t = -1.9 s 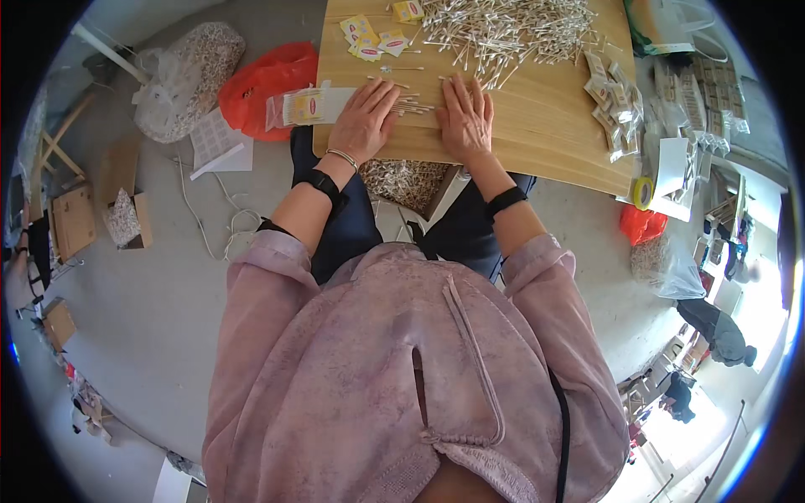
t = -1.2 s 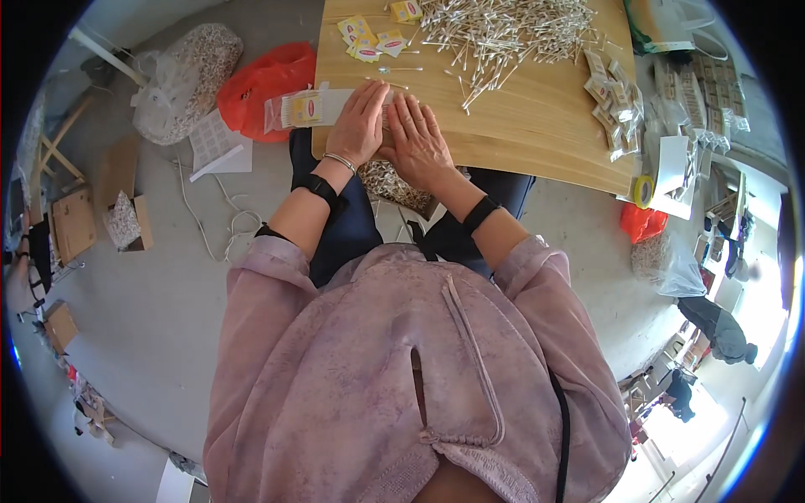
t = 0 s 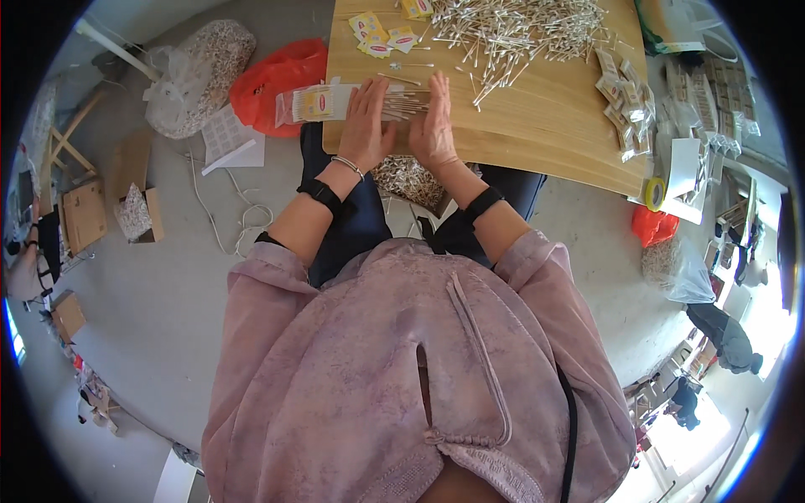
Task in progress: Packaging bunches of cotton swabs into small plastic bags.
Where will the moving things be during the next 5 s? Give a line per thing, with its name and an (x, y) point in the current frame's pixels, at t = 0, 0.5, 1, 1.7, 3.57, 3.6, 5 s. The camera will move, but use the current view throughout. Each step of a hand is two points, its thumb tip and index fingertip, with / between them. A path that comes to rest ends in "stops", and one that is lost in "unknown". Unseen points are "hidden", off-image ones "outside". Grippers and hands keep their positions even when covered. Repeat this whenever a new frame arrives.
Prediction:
bunch of cotton swabs: (402, 103) (400, 98) (398, 102) (399, 103) (387, 97) stops
left hand: (390, 122)/(384, 81) (399, 114)/(385, 76) (404, 117)/(387, 77) (388, 104)/(382, 71) (367, 89)/(369, 68) stops
right hand: (421, 119)/(430, 78) (422, 99)/(430, 64) (413, 99)/(403, 82) (415, 99)/(421, 71) (375, 118)/(393, 73) (375, 117)/(393, 71) (415, 81)/(411, 65)

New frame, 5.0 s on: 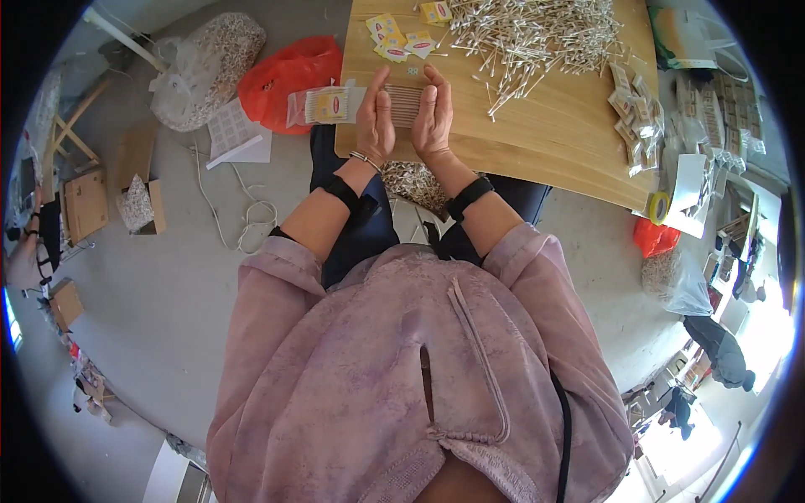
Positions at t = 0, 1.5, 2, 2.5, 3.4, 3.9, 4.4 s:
left hand: (385, 90)/(388, 70) (365, 79)/(385, 68) (390, 149)/(389, 124) (395, 142)/(392, 115) (400, 133)/(395, 104) (402, 129)/(394, 100) (405, 126)/(395, 95)
right hand: (431, 87)/(427, 70) (385, 135)/(410, 89) (383, 143)/(409, 87) (393, 133)/(408, 86) unknown

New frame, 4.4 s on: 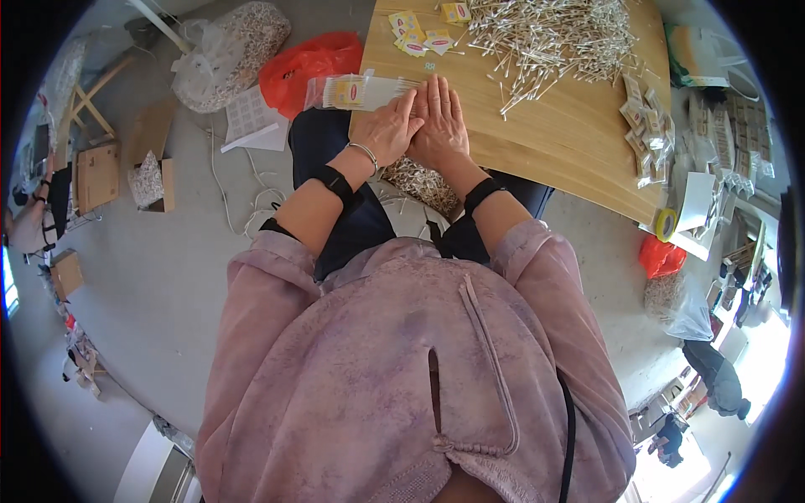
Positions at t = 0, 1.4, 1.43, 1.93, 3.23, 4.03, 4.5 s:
bunch of cotton swabs: (414, 92) (416, 97) (416, 97) (408, 100) (402, 101) (392, 102) (392, 102)
left hand: (419, 122)/(411, 91) (409, 109)/(411, 83) (410, 109)/(410, 84) (400, 96)/(395, 65) (391, 89)/(399, 69) (379, 85)/(391, 70) (376, 86)/(389, 73)
right hand: (407, 125)/(425, 83) (397, 134)/(424, 84) (397, 135)/(424, 84) (393, 133)/(423, 89) (384, 126)/(418, 90) (377, 123)/(407, 86) (377, 124)/(405, 88)

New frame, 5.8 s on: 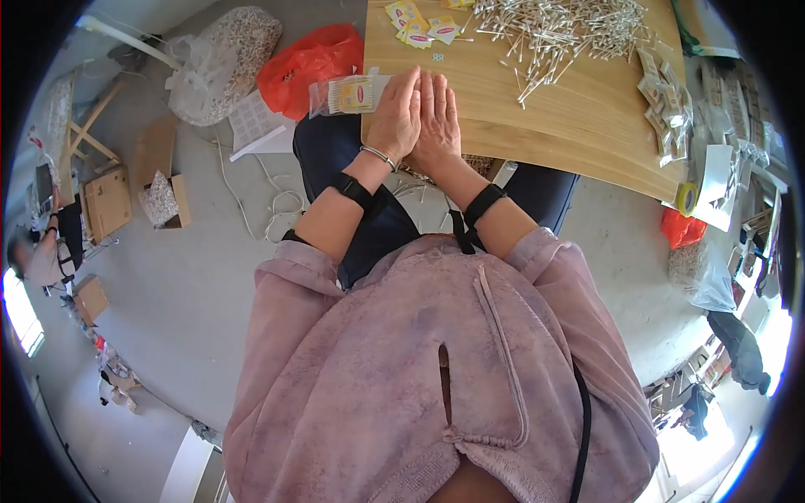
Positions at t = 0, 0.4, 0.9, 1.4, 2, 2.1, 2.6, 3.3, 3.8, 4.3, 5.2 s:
bunch of cotton swabs: (418, 97) (412, 94) (392, 93) (373, 93) (374, 93) (367, 95) (356, 92) hidden hidden (350, 93) (350, 93)
small clear plastic bag with yellow label: (347, 94) (347, 94) (358, 94) (356, 93) (352, 94) (347, 96) (338, 93) (341, 81) (360, 105) stops
bunch of cotton swabs: hidden hidden hidden hidden hidden hidden hidden hidden (521, 52) (506, 63) (484, 70)
left hand: (417, 90)/(417, 67) (352, 76)/(348, 55) (347, 79)/(348, 68) (350, 80)/(357, 68) (343, 75)/(359, 66) (342, 76)/(360, 67) (344, 76)/(362, 69) (343, 76)/(350, 75) (370, 78)/(359, 56) (431, 104)/(432, 82) (433, 104)/(428, 71)

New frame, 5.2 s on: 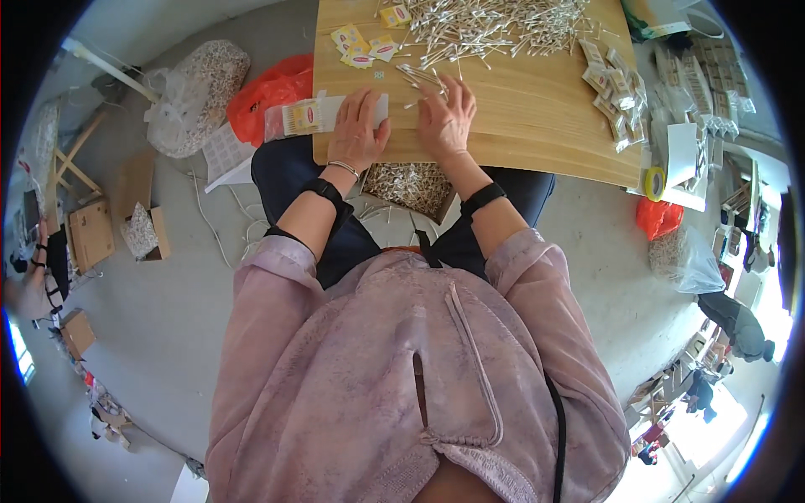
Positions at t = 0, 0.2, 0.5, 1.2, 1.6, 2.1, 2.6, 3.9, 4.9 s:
bunch of cotton swabs: (426, 83) (427, 84) (433, 91) (433, 91) (433, 91) (434, 89) (432, 87) (420, 98) (415, 109)
left hand: (384, 122)/(377, 91) (385, 120)/(379, 90) (374, 114)/(377, 86) (371, 114)/(373, 86) (370, 113)/(373, 87) (380, 119)/(379, 92) (382, 116)/(379, 91) (394, 126)/(388, 111) (392, 127)/(391, 114)
right hand: (422, 106)/(422, 86) (401, 118)/(399, 99) (399, 177)/(403, 171) (415, 171)/(425, 173) (460, 151)/(484, 134) (441, 114)/(455, 98) (425, 134)/(428, 122) (433, 104)/(437, 103) (420, 118)/(423, 112)

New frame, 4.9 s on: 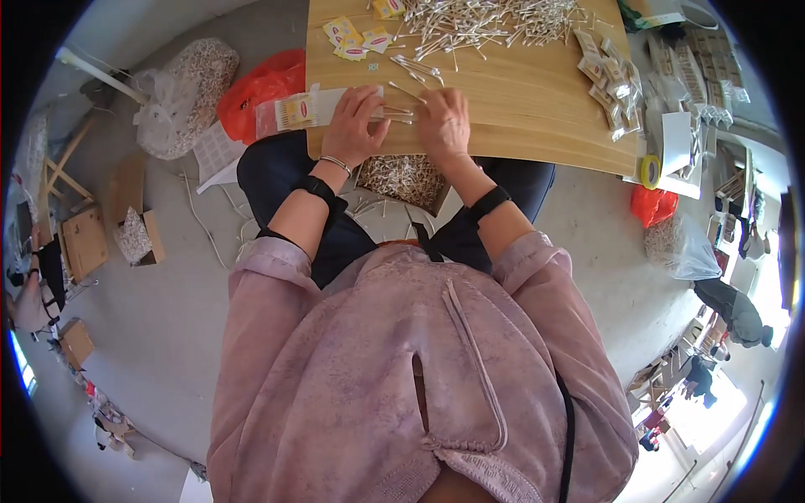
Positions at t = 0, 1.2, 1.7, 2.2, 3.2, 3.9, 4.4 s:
bunch of cotton swabs: (407, 101) (391, 108) (394, 112) (384, 108) (377, 103) (382, 101) (391, 105)
left hand: (385, 120)/(383, 106) (387, 122)/(382, 97) (386, 121)/(384, 97) (388, 122)/(374, 89) (385, 116)/(357, 77) (386, 116)/(369, 84) (368, 105)/(355, 74)
right hand: (412, 109)/(415, 103) (400, 93)/(401, 87) (422, 75)/(422, 69) (392, 88)/(391, 84) (394, 96)/(391, 90) (397, 90)/(392, 79) (422, 88)/(420, 72)

